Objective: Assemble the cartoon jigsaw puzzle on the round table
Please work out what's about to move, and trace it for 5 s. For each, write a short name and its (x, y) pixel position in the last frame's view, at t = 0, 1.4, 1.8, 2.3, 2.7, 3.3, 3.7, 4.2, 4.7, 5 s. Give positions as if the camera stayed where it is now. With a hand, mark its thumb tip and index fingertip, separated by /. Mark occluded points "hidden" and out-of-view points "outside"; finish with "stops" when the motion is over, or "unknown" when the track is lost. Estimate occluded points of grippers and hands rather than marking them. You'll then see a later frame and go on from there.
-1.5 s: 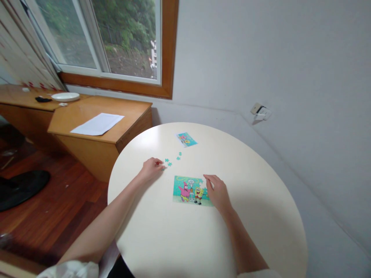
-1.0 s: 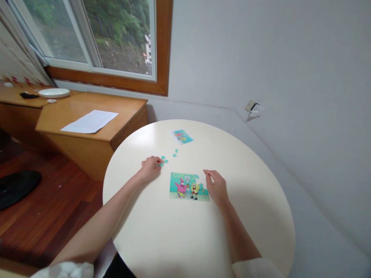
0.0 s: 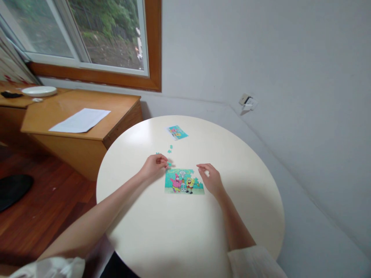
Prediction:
small teal jigsaw piece: (170, 161) (196, 172) (194, 173) (194, 174) (194, 174) (194, 173) (201, 174) stops
left hand: (169, 164)/(167, 162) (182, 172)/(183, 174) (181, 174)/(183, 176) (181, 175)/(183, 176) (181, 175)/(183, 177) (184, 178)/(187, 178) (183, 180)/(187, 178) (183, 177)/(186, 177) (164, 153)/(166, 153) (159, 151)/(162, 151)
right hand: (200, 169)/(196, 167) (195, 174)/(195, 174) (193, 175)/(193, 175) (194, 175)/(192, 175) (195, 175)/(192, 175) (194, 174)/(193, 174) (202, 173)/(200, 173) (201, 175)/(200, 175) (204, 168)/(203, 165) (203, 168)/(202, 168)

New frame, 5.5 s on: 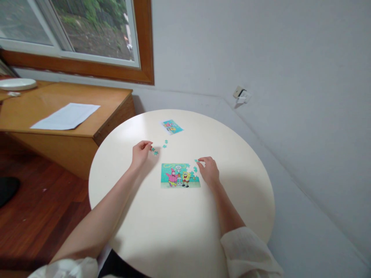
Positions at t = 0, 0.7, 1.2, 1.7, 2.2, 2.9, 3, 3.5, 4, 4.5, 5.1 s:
small teal jigsaw piece: (166, 141) (166, 141) (166, 141) (166, 141) (166, 141) (166, 141) (166, 141) (168, 139) (186, 163) (188, 167) (188, 167)
left hand: (150, 144)/(152, 144) (152, 151)/(154, 149) (150, 153)/(152, 150) (154, 152)/(156, 150) (150, 150)/(154, 148) (147, 149)/(150, 149) stops
right hand: (199, 163)/(198, 161) (199, 163)/(197, 162) (199, 164)/(197, 162) (199, 164)/(197, 162) (192, 155)/(189, 154) (166, 143)/(168, 141) (167, 143)/(168, 142) (170, 141)/(167, 139) (188, 164)/(187, 166) (189, 169)/(188, 169) (188, 169)/(188, 169)

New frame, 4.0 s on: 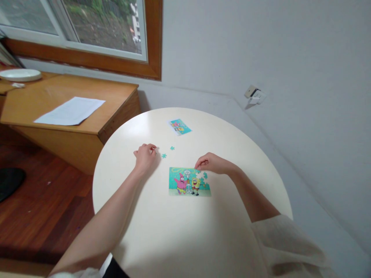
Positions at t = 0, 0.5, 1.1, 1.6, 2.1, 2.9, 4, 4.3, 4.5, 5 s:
small teal jigsaw piece: (157, 148) (157, 149) (157, 149) (157, 150) (157, 151) (155, 150) (155, 151) (156, 150) (159, 151) (163, 154)
small teal jigsaw piece: (164, 156) (164, 156) (164, 156) (164, 156) (164, 156) (164, 156) (172, 155) (178, 155) (194, 161) (204, 174)
left hand: (152, 151)/(157, 149) (153, 151)/(156, 150) (153, 151)/(156, 150) (153, 151)/(156, 150) (155, 151)/(157, 152) (154, 150)/(156, 151) (155, 153)/(157, 153) (154, 155)/(158, 152) (155, 154)/(159, 151) (162, 155)/(163, 154)
right hand: (198, 170)/(196, 171) (198, 175)/(198, 175) (198, 175)/(197, 175) (198, 175)/(195, 167) (195, 165)/(196, 164) (169, 149)/(170, 147) (174, 158)/(172, 155) (180, 157)/(179, 156) (196, 162)/(195, 161) (205, 176)/(206, 175)

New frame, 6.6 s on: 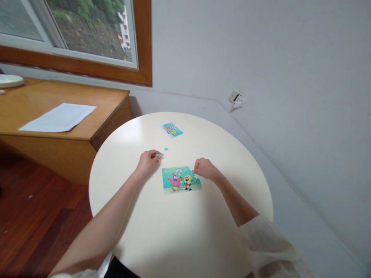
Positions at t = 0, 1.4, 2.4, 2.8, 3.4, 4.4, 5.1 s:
left hand: (160, 157)/(161, 156) (169, 158)/(167, 160) (167, 162)/(168, 163) stops
right hand: (194, 172)/(195, 173) (194, 165)/(193, 166) (199, 175)/(199, 175) (198, 175)/(198, 176) (198, 178)/(197, 173) (201, 173)/(201, 173) (200, 170)/(199, 170)

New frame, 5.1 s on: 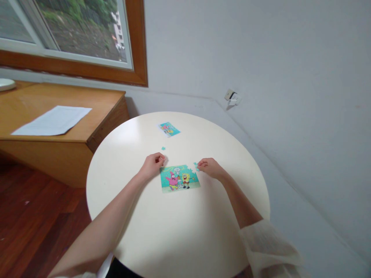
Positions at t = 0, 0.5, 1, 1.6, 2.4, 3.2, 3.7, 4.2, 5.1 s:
small teal jigsaw piece: (195, 164) (195, 164) (195, 164) (195, 164) (194, 163) (194, 162) (188, 165) stops
right hand: (198, 168)/(197, 168) (194, 170)/(194, 170) (195, 170)/(194, 171) (194, 168)/(199, 168) (193, 166)/(196, 165) (196, 164)/(195, 163) (191, 164)/(187, 167) (191, 165)/(186, 169) (188, 166)/(189, 166)

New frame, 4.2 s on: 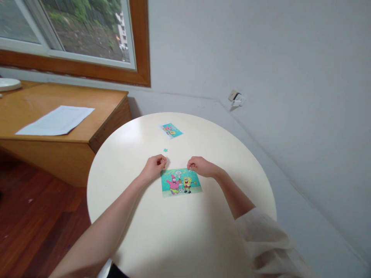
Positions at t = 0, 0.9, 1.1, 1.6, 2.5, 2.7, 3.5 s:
left hand: (166, 163)/(166, 164) (166, 163)/(166, 165) (167, 165)/(168, 165) (167, 165)/(168, 168) (166, 166)/(167, 168) (167, 165)/(167, 168) (152, 151)/(153, 152)
right hand: (193, 168)/(188, 172) (190, 169)/(191, 169) (191, 168)/(190, 169) (191, 170)/(189, 168) (193, 173)/(190, 162) (188, 179)/(186, 169) (167, 151)/(165, 151)

